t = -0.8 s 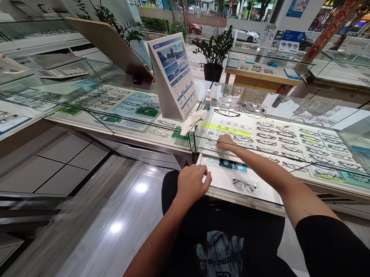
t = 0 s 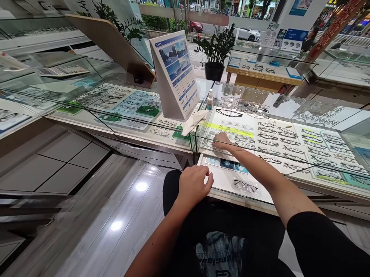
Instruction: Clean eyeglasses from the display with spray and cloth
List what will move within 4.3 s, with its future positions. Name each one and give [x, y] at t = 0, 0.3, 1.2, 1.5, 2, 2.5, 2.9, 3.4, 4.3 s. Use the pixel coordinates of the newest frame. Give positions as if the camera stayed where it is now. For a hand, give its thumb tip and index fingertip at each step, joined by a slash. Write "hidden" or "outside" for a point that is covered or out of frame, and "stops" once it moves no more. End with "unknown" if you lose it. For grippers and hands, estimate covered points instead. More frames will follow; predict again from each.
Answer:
black-frame eyeglasses: [229, 113] [229, 113] [229, 113] [227, 112] [222, 121] [225, 155] [218, 134] [214, 133] [217, 133]
right hand: [211, 145]/[215, 143] [212, 145]/[215, 143] [220, 147]/[228, 152] [228, 115]/[228, 115] [224, 126]/[222, 123] [225, 162]/[225, 158] [218, 138]/[218, 134] [215, 137]/[216, 135] [235, 161]/[237, 162]

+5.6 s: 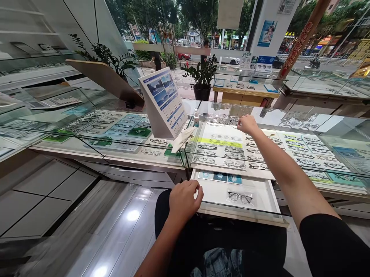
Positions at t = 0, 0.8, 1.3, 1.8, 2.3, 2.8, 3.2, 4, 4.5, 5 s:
dark round wire-frame eyeglasses: [236, 122] [237, 173] [230, 160] [232, 133] [232, 137] stops
left hand: [198, 187]/[197, 193] [203, 190]/[200, 195] [209, 142]/[206, 143] [208, 137]/[204, 139] stops
right hand: [238, 126]/[239, 127] [245, 177]/[247, 177] [231, 161]/[232, 165] [235, 135]/[234, 137] [235, 138]/[233, 140] [234, 142]/[233, 145] [235, 139]/[235, 143] [234, 137]/[233, 139] [223, 174]/[225, 175] [243, 121]/[241, 120]

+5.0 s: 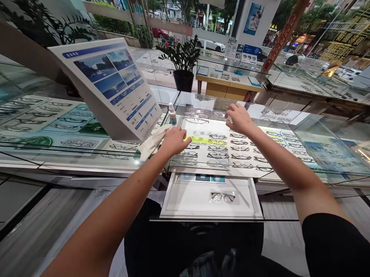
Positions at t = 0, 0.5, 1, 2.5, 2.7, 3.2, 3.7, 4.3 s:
light wire-frame eyeglasses: [221, 115] [220, 112] [217, 142] [215, 130] [214, 129] [214, 128] stops
right hand: [227, 120]/[225, 119] [221, 118]/[222, 118] [225, 156]/[216, 146] [214, 131]/[217, 129] [214, 130]/[216, 129] [213, 129]/[215, 129] [218, 133]/[218, 135] [219, 134]/[218, 136]

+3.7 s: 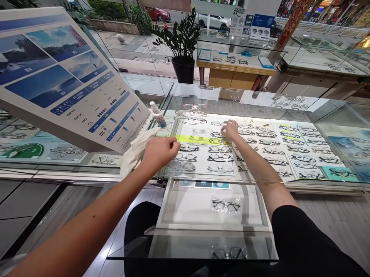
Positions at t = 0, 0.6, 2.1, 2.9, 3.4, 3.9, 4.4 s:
thin brown-rimmed eyeglasses: [194, 120] [194, 120] [187, 118] [189, 183] [195, 176] [187, 140] [185, 140]
left hand: [175, 145]/[171, 152] [175, 145]/[172, 152] [179, 137]/[177, 150] [182, 142]/[178, 149] [158, 162]/[161, 147] [152, 164]/[156, 150] [152, 165]/[155, 151]
right hand: [222, 131]/[222, 132] [223, 132]/[221, 133] [192, 118]/[192, 120] [196, 196]/[199, 193] [199, 180]/[200, 183] [189, 140]/[189, 142] [186, 140]/[189, 141]

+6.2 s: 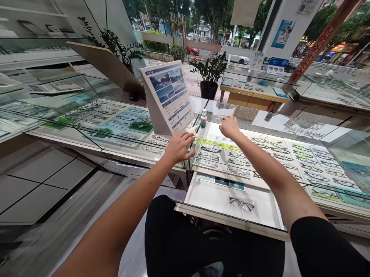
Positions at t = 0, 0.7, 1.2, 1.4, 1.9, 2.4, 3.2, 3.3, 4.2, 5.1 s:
thin rose-gold eyeglasses: [220, 119] [212, 189] [218, 156] [218, 137] [214, 133] stops
clear pink-frame eyeglasses: [224, 113] [224, 113] [224, 113] [224, 113] [224, 113] [224, 113] [224, 113] [224, 116] [218, 160] [216, 133]
right hand: [220, 124]/[221, 126] [225, 205]/[211, 194] [221, 159]/[220, 153] [221, 143]/[220, 141] [211, 139]/[214, 135] [209, 141]/[212, 138] [210, 148]/[213, 151] unknown

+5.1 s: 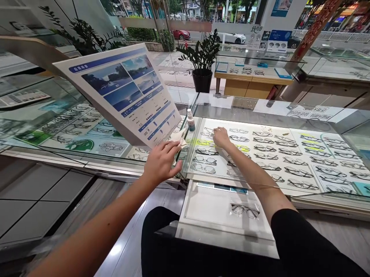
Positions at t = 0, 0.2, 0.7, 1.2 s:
right hand: [215, 136]/[213, 133] [214, 129]/[213, 126] [209, 132]/[210, 130] [207, 132]/[209, 131]

